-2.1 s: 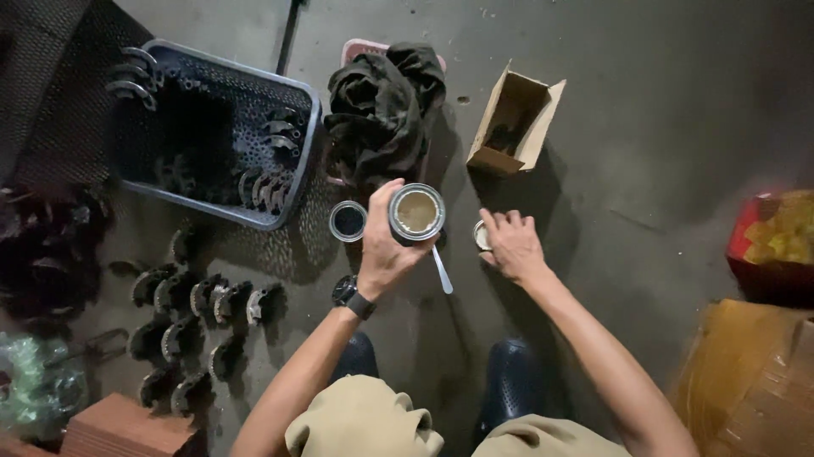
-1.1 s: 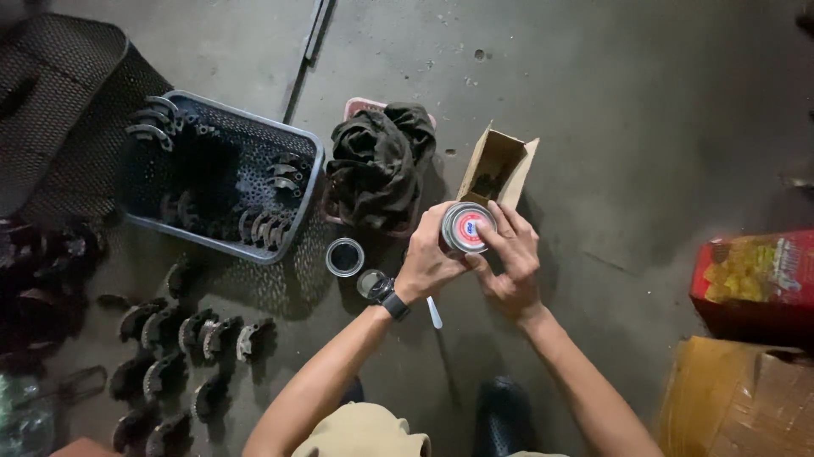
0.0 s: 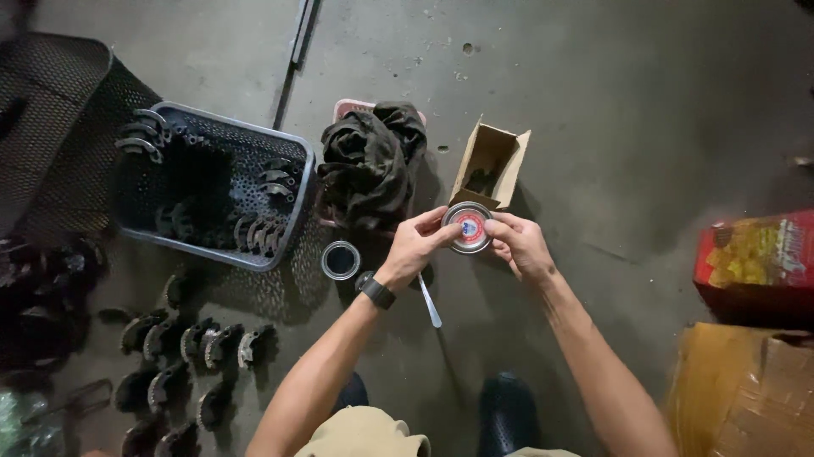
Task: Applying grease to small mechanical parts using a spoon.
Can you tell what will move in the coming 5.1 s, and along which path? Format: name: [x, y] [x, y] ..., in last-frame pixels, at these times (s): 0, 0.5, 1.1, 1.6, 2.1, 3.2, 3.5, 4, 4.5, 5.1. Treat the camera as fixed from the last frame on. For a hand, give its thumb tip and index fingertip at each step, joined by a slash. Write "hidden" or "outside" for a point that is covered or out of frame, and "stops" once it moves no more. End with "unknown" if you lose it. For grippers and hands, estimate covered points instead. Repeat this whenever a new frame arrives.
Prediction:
grease tin can: [468, 228] [495, 221] [492, 164] [492, 149] [501, 145] stops
tin lid with red label: [469, 228] [497, 219] [498, 164] [494, 145] [504, 139] stops
thin flat metal blade: hidden hidden hidden hidden hidden [491, 159] [507, 217] [443, 204] [405, 195] [363, 185]
left hand: [456, 229]/[454, 208] [472, 218]/[466, 201] [465, 181]/[461, 185] [465, 174]/[462, 179] [454, 199]/[446, 193] [451, 194]/[446, 194] [427, 243]/[432, 240] [351, 179]/[342, 170] [350, 186]/[354, 172] [348, 168]/[344, 176]
right hand: [490, 222]/[479, 212] [488, 259]/[494, 186] [487, 184]/[509, 141] [500, 165]/[505, 159] [487, 229]/[488, 205] [500, 183]/[516, 199] [513, 245]/[512, 250] [447, 210]/[448, 210] [372, 187]/[368, 191] [387, 206]/[389, 214]

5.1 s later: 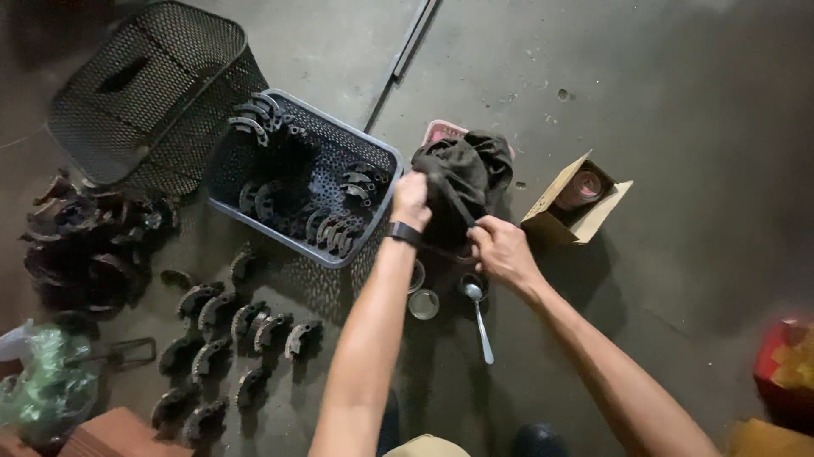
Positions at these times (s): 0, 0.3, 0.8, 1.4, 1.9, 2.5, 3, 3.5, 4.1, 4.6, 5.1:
metal spoon: [481, 322] [481, 322] [481, 322] [481, 322] [481, 322] [481, 322] [504, 301] [506, 276] [517, 268] stops
thin flat metal blade: [455, 203] [485, 192] [495, 176] [517, 234] [529, 266] [541, 288] hidden hidden [546, 311] [513, 291] [513, 290]
left hand: [428, 182]/[423, 190] [448, 190]/[454, 189] [439, 193]/[451, 193] [446, 181]/[452, 176] [472, 324]/[467, 289] [477, 303]/[500, 278] [496, 309]/[505, 299] [492, 285]/[509, 274] [518, 273]/[522, 266] stops
right hand: [475, 227]/[472, 235] [495, 193]/[495, 207] [510, 196]/[507, 203] [538, 252]/[541, 254] [528, 286]/[521, 280] [529, 301]/[536, 275] [501, 294]/[508, 267] [499, 292]/[515, 264] [543, 315]/[539, 299] [516, 299]/[519, 305] [514, 302]/[520, 304]

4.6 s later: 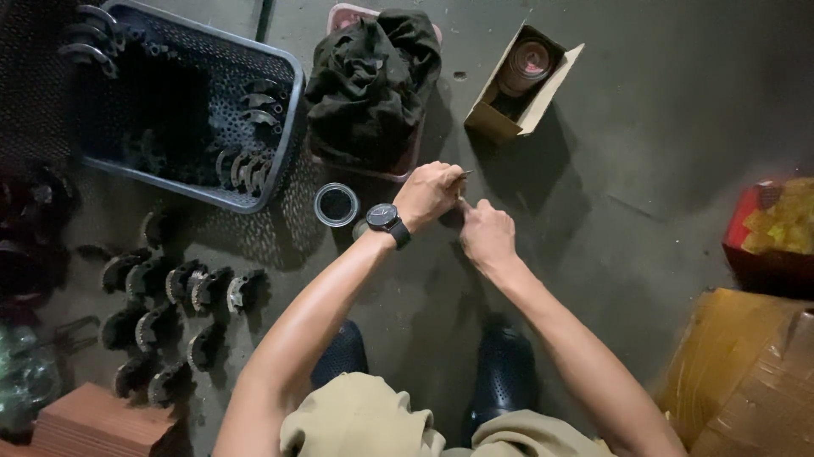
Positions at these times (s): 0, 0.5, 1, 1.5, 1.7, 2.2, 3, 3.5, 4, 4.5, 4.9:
thin flat metal blade: [463, 203] [462, 202] [459, 202] [460, 200] [462, 190] [464, 202] [461, 203] [463, 194] [466, 199] [473, 190] [472, 187]
left hand: [461, 184]/[457, 181] [459, 189]/[458, 181] [454, 187]/[454, 181] [448, 187]/[451, 182] [450, 187]/[451, 182] [450, 195]/[456, 183] [449, 197]/[455, 186] [451, 197]/[458, 188] [449, 193]/[457, 182] [440, 186]/[449, 171] [442, 180]/[448, 167]
right hand: [467, 211]/[472, 217] [465, 215]/[471, 216] [465, 221]/[460, 207] [467, 220]/[459, 203] [464, 211]/[464, 195] [468, 222]/[466, 208] [464, 224]/[459, 206] [467, 219]/[467, 204] [471, 218]/[469, 203] [480, 217]/[481, 201] [479, 209]/[478, 196]

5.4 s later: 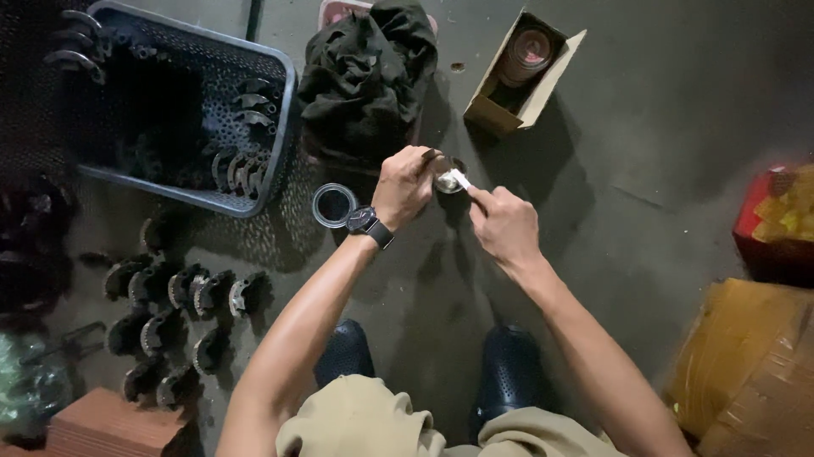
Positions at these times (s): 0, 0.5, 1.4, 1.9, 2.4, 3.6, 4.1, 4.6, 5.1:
metal spoon: [435, 159] [444, 163] [452, 162] [453, 159] [454, 163] [441, 159] [428, 157] [422, 155] [419, 155]
left hand: [438, 161]/[440, 155] [445, 167]/[446, 162] [452, 168]/[454, 159] [450, 165]/[451, 155] [455, 165]/[454, 159] [443, 162]/[445, 155] [432, 158]/[433, 152] stops
right hand: [474, 203]/[469, 190] [464, 204]/[462, 189] [468, 196]/[465, 187] [468, 201]/[468, 195] [470, 208]/[466, 190] [466, 193]/[464, 182] [466, 194]/[463, 184] [471, 185]/[465, 180] [464, 192]/[463, 182]

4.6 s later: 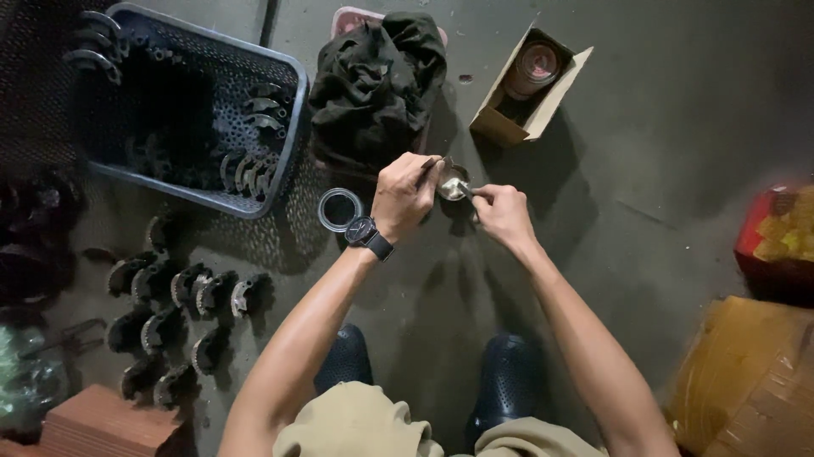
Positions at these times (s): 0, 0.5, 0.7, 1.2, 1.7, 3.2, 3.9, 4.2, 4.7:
metal spoon: [432, 166] [430, 166] [427, 166] [425, 162] [428, 158] [432, 155] [431, 156] [437, 148] [448, 151]
thin flat metal blade: [467, 192] [465, 190] [464, 194] [473, 185] [471, 190] [465, 189] [497, 197] [471, 180] [465, 176]
left hand: [440, 166]/[441, 160] [440, 167]/[438, 162] [435, 167]/[436, 161] [433, 165]/[431, 162] [434, 163]/[432, 162] [440, 158]/[437, 161] [436, 155]/[433, 157] [448, 150]/[444, 152] [453, 156]/[451, 158]
right hand: [478, 197]/[472, 191] [471, 203]/[470, 193] [469, 210]/[467, 203] [482, 198]/[480, 187] [479, 210]/[480, 201] [470, 207]/[469, 198] [495, 200]/[490, 190] [483, 197]/[481, 188] [470, 202]/[472, 188]

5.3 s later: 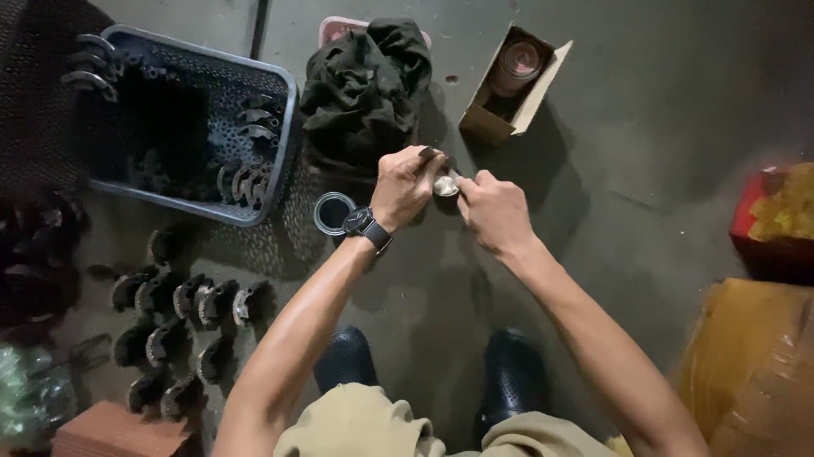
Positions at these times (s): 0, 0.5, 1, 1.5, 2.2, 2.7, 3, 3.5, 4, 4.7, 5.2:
metal spoon: [432, 157] [432, 147] [438, 151] [433, 147] [434, 146] [428, 147] [406, 153] [404, 167] [399, 191] [390, 200] [391, 200]
thin flat metal blade: [453, 174] [453, 183] [454, 181] [462, 182] [461, 184] [464, 186] [470, 176] [457, 184] [473, 192] [469, 193] [465, 194]
left hand: [439, 159]/[437, 158] [441, 152]/[430, 162] [446, 156]/[435, 167] [441, 154]/[427, 168] [443, 154]/[434, 164] [439, 155]/[429, 165] [411, 155]/[410, 151] [403, 169]/[402, 163] [394, 194]/[402, 189] [369, 210]/[383, 199] [363, 208]/[379, 199]
right hand: [460, 197]/[460, 183] [461, 210]/[463, 199] [468, 202]/[468, 196] [470, 203]/[474, 199] [472, 202]/[473, 199] [474, 203]/[478, 203] [485, 190]/[482, 181] [465, 202]/[464, 191] [489, 200]/[482, 193] [480, 202]/[478, 195] [475, 208]/[476, 198]

